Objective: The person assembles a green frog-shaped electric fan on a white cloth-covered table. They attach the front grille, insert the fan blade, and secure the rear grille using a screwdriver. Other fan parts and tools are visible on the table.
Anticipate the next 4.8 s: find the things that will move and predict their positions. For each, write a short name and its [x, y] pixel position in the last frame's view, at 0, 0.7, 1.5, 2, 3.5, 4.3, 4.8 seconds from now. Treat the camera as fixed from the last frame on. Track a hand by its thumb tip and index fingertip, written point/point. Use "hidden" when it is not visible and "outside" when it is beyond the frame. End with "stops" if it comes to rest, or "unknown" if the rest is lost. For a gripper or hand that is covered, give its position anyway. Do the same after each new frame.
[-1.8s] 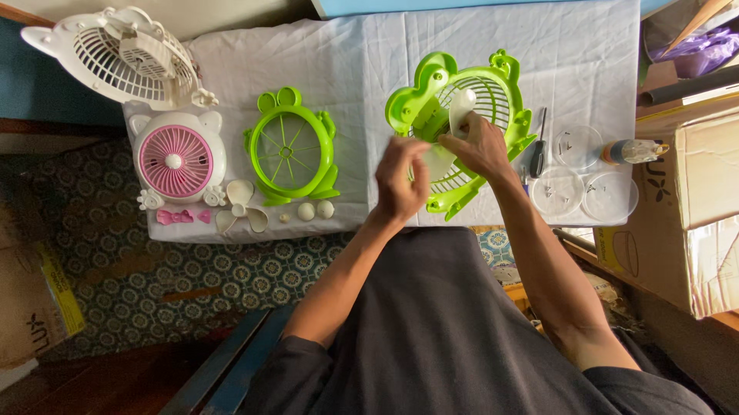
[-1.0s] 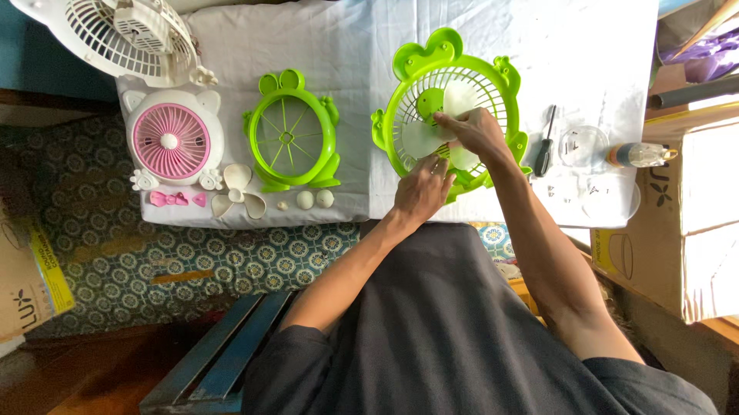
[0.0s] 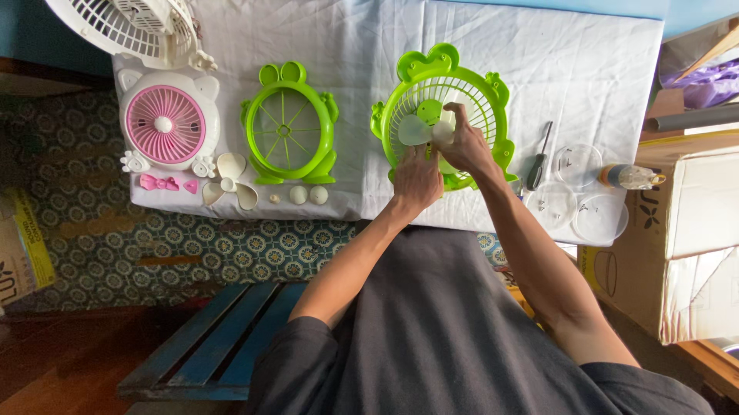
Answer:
translucent white fan blade: [440, 131] [437, 130] [460, 113] [453, 128] [457, 140] [487, 150] [490, 149]
small bottle with blue and orange label: [628, 176] [628, 176] [628, 176] [628, 176] [628, 176] [596, 168] [624, 171]
left hand: [437, 170]/[434, 143] [434, 168]/[433, 157] [434, 169]/[441, 142] [426, 148]/[433, 135] [446, 136]/[448, 144] [474, 143]/[477, 146] [477, 142]/[477, 141]
right hand: [436, 142]/[449, 109] [433, 149]/[431, 125] [447, 125]/[452, 101] [443, 134]/[468, 104] [459, 154]/[473, 132] [572, 189]/[565, 163] [594, 179]/[631, 163]

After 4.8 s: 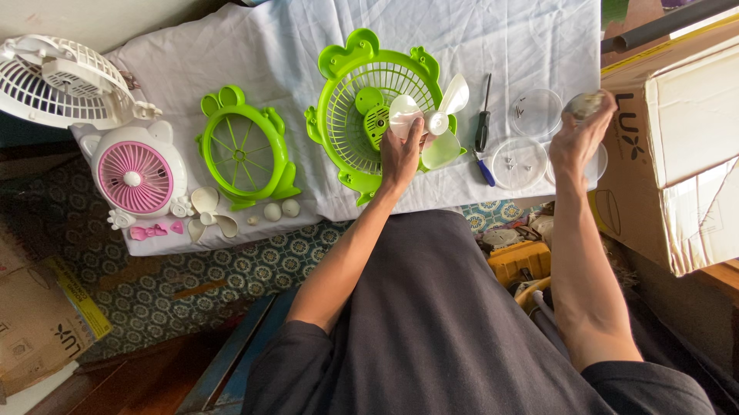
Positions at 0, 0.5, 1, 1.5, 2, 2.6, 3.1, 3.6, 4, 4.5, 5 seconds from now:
translucent white fan blade: [436, 122] [434, 123] [434, 125] [427, 127] [406, 128] [332, 157] [299, 179] [302, 193] [305, 192] [299, 192] [310, 188]
small bottle with blue and orange label: [584, 107] [595, 112] [591, 112] [605, 99] stops
left hand: [420, 120]/[423, 118] [417, 120]/[423, 120] [418, 122]/[422, 120] [409, 124]/[417, 124] [381, 132]/[391, 128] [287, 177]/[297, 167] [251, 199]/[252, 192] [259, 202]/[246, 189] [262, 204]/[252, 189] [264, 202]/[254, 188] [295, 180]/[293, 166]
right hand: [565, 119]/[599, 92] [579, 119]/[621, 102] [573, 117]/[617, 101] [549, 136]/[567, 128] [418, 149]/[424, 138] [344, 177]/[345, 169] [299, 200]/[299, 195] [309, 202]/[306, 194] [309, 199]/[309, 187] [298, 201]/[299, 186] [327, 179]/[328, 171]

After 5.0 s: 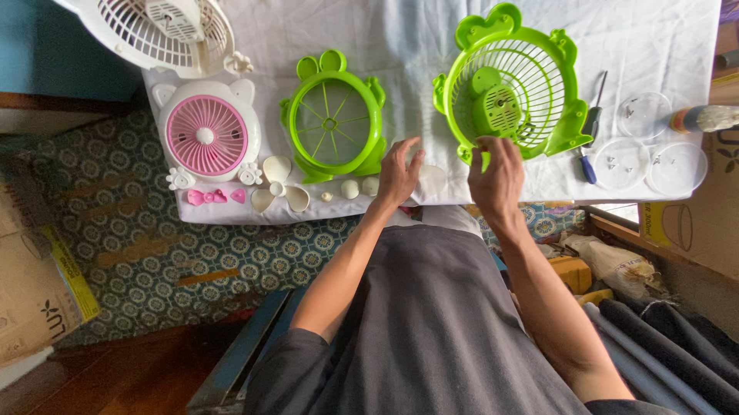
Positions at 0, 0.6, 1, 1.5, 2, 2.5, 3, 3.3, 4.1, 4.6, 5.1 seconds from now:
green frog fan rear housing with motor: [510, 92] [516, 95] [514, 92] [528, 93] [548, 90] [549, 101] [531, 101] [528, 100] [593, 52] [587, 59] [576, 63]
left hand: [421, 152]/[417, 139] [483, 120]/[470, 115] [483, 131]/[478, 112] [485, 137]/[473, 110] [453, 111]/[465, 99] [471, 107]/[507, 100] [457, 91]/[500, 95] [462, 88]/[499, 83] [489, 81]/[503, 64] [499, 91]/[494, 78] [494, 99]/[479, 94]
right hand: [475, 149]/[480, 140] [571, 100]/[601, 79] [562, 87]/[578, 82] [586, 84]/[586, 77] [601, 79]/[592, 71] [603, 81]/[590, 73] [599, 79]/[596, 70] [611, 70]/[643, 41] [691, 43]/[647, 39] [706, 39]/[667, 42] [691, 44]/[653, 44]

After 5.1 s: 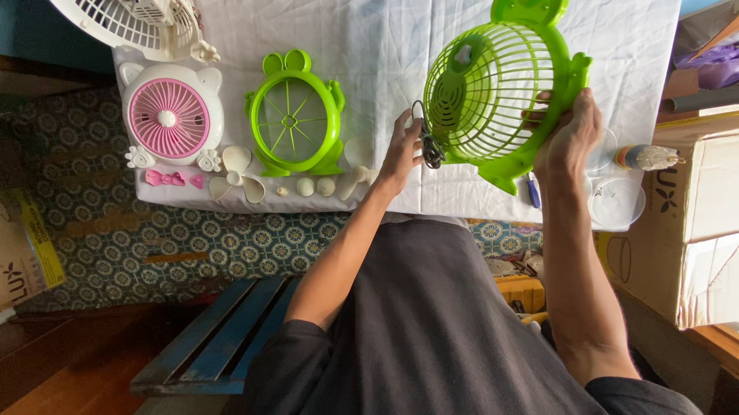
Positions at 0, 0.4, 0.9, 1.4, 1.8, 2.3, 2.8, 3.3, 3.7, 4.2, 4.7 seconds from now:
green frog fan rear housing with motor: [499, 95] [490, 97] [491, 100] [495, 95] [481, 88] [453, 79] [454, 90] [448, 98] [426, 92] [413, 81] [371, 71]
blue-handled screwdriver: [533, 191] [533, 191] [533, 191] [533, 191] [533, 191] [533, 191] [533, 191] [533, 191] [532, 186] [531, 181] [513, 158]
left hand: [416, 120]/[412, 111] [419, 128]/[409, 113] [438, 133]/[416, 116] [432, 129]/[409, 111] [430, 122]/[411, 98] [430, 136]/[397, 99] [407, 143]/[406, 106] [400, 153]/[403, 117] [387, 151]/[382, 109] [379, 143]/[367, 98] [342, 134]/[339, 100]
right hand: [591, 92]/[561, 87] [584, 98]/[557, 95] [583, 108]/[562, 102] [586, 106]/[560, 103] [560, 102]/[530, 97] [449, 154]/[451, 135] [429, 178]/[408, 155] [430, 188]/[428, 165] [544, 159]/[543, 157] [530, 190]/[535, 179] [512, 165]/[518, 159]

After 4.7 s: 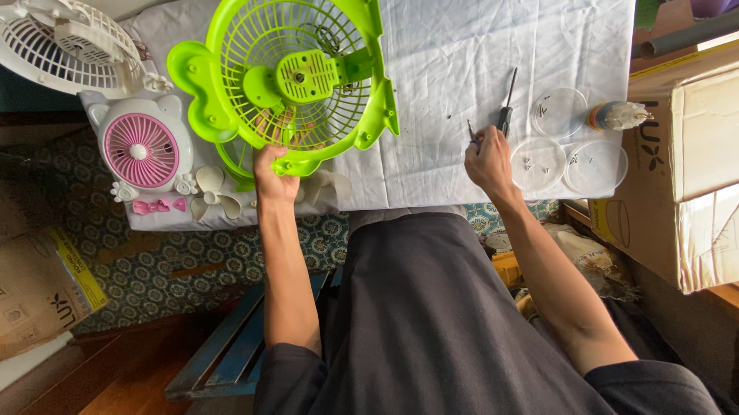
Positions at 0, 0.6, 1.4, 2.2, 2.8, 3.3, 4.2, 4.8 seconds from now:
green frog fan rear housing with motor: [298, 76] [290, 84] [362, 79] [415, 87] [412, 97] [418, 103] [423, 107] [421, 112]
blue-handled screwdriver: [473, 136] [402, 83] [488, 113] [586, 183] [434, 135] [389, 127] [385, 126] [381, 119]
tiny dark screw: [448, 116] [448, 116] [480, 107] hidden hidden hidden hidden hidden
left hand: [280, 145]/[276, 110] [278, 160]/[272, 130] [328, 151]/[323, 114] [369, 147]/[374, 107] [362, 160]/[364, 112] [365, 165]/[367, 122] [369, 172]/[374, 128] [366, 175]/[368, 122]
right hand: [475, 143]/[481, 136] [394, 88]/[396, 81] [472, 106]/[470, 111] [579, 170]/[581, 170] [427, 129]/[431, 116] [381, 124]/[382, 114] [380, 125]/[383, 119] [382, 130]/[379, 122]

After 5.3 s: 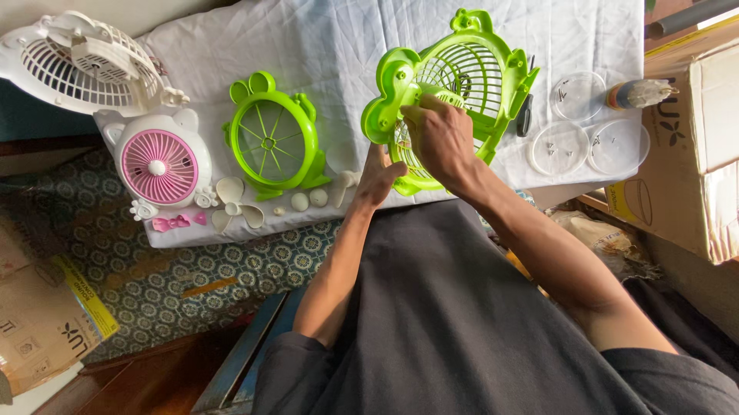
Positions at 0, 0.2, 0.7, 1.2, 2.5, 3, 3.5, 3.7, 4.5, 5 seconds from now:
right hand: [406, 116]/[406, 112] [407, 115]/[424, 114] [408, 109]/[423, 109] [400, 107]/[413, 101] [411, 111]/[426, 101] [403, 109]/[409, 94] [407, 108]/[416, 93] [406, 112]/[422, 96] [413, 118]/[415, 98] [412, 122]/[394, 101]

